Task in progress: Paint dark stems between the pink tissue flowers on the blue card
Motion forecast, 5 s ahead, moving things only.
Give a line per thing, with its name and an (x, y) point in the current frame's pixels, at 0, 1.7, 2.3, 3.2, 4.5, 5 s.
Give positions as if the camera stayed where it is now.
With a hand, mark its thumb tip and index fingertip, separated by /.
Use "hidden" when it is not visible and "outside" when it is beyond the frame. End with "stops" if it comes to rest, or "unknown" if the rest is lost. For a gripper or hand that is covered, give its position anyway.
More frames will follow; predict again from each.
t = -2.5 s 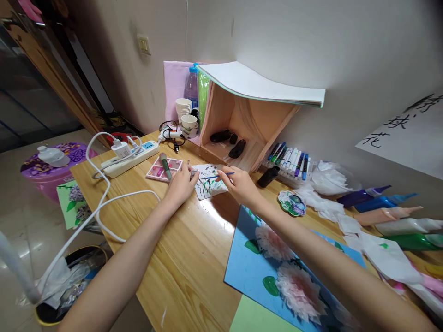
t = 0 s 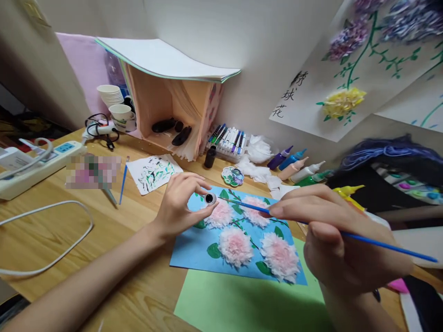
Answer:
thin blue paintbrush: (318, 227) (292, 183) (251, 189) stops
small cap of black ink: (210, 198) (199, 198) (195, 193) stops
left hand: (213, 200)/(205, 197) (200, 201)/(196, 197) (198, 196)/(193, 192) stops
right hand: (313, 229)/(273, 216) (286, 180)/(268, 182) (247, 187)/(240, 189) (247, 187)/(240, 191) (247, 187)/(241, 191) (247, 188)/(243, 195)

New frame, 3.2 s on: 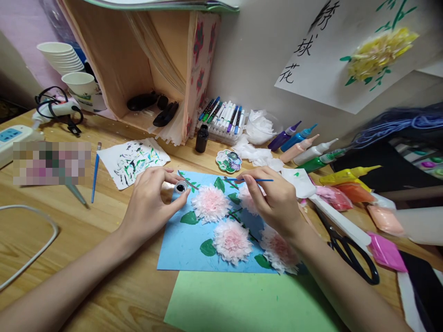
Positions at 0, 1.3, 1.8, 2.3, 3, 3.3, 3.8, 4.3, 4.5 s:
thin blue paintbrush: (249, 180) (249, 180) (249, 182) (275, 187) (237, 216) (256, 223) (250, 180) stops
small cap of black ink: (181, 188) (181, 188) (180, 188) (183, 190) (190, 199) stops
left hand: (184, 190)/(179, 186) (186, 190)/(180, 186) (186, 190)/(178, 187) (186, 192)/(182, 187) (190, 202)/(187, 200) (189, 202)/(186, 200) (188, 199)/(185, 197) stops
right hand: (245, 178)/(236, 182) (245, 178)/(238, 182) (246, 179)/(240, 187) (278, 188)/(253, 187) (236, 217)/(221, 214) (266, 226)/(236, 217) (248, 177)/(238, 182) stops

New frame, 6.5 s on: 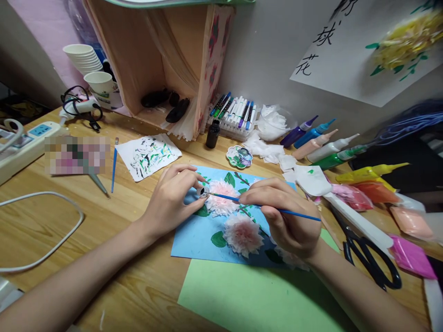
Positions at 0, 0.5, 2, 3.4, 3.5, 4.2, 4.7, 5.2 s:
thin blue paintbrush: (260, 206) (273, 173) (270, 169) (280, 166) (292, 174) (261, 211) (269, 174) (266, 174)
right hand: (261, 211)/(240, 206) (276, 169)/(260, 178) (271, 162)/(256, 175) (286, 160)/(266, 170) (304, 170)/(271, 176) (268, 222)/(240, 212) (271, 169)/(256, 177) (263, 169)/(250, 179)

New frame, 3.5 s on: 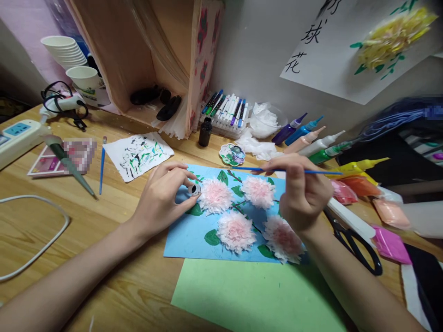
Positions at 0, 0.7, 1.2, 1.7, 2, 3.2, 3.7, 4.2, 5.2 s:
thin blue paintbrush: (280, 171) (250, 209) (260, 172) (256, 171) (255, 171) (255, 169) (263, 164) (268, 161) (260, 164)
right hand: (291, 167)/(261, 174) (257, 219)/(230, 210) (261, 166)/(247, 175) (254, 167)/(242, 176) (255, 165)/(243, 174) (255, 165)/(243, 172) (263, 158)/(249, 171) (270, 154)/(254, 170) (263, 154)/(251, 173)

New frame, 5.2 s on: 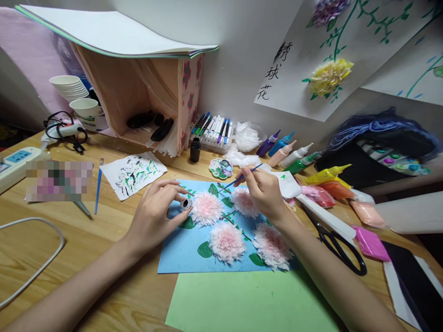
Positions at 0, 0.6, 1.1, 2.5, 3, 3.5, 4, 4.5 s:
thin blue paintbrush: (242, 177) (263, 170) (296, 217) (212, 219) (207, 221) (208, 219) (209, 219) (214, 219)
small cap of black ink: (187, 204) (185, 204) (185, 207) (167, 197) (168, 202) stops
left hand: (185, 204)/(182, 204) (185, 204)/(182, 204) (187, 210)/(184, 206) (173, 202)/(168, 197) (175, 207)/(170, 202) stops
right hand: (243, 169)/(236, 186) (265, 165)/(246, 173) (289, 207)/(261, 218) (210, 219)/(200, 225) (207, 222)/(200, 229) (207, 219)/(200, 226) (208, 217)/(206, 226) (213, 216)/(211, 225)

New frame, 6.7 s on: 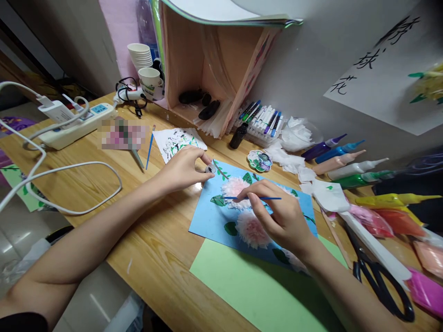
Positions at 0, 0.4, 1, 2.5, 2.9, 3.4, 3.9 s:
thin blue paintbrush: (252, 198) (253, 199) (253, 197) (260, 189) (264, 196) (254, 196) (254, 198)
small cap of black ink: (210, 170) (211, 170) (210, 170) (214, 183) (210, 176) stops
left hand: (214, 175)/(209, 167) (215, 175)/(209, 167) (214, 175)/(209, 168) (216, 189)/(218, 181) (211, 180)/(211, 174) stops
right hand: (250, 196)/(239, 202) (252, 196)/(242, 204) (253, 192)/(243, 202) (266, 187)/(249, 190) (265, 193)/(248, 201) (254, 193)/(241, 202) (254, 194)/(244, 204)

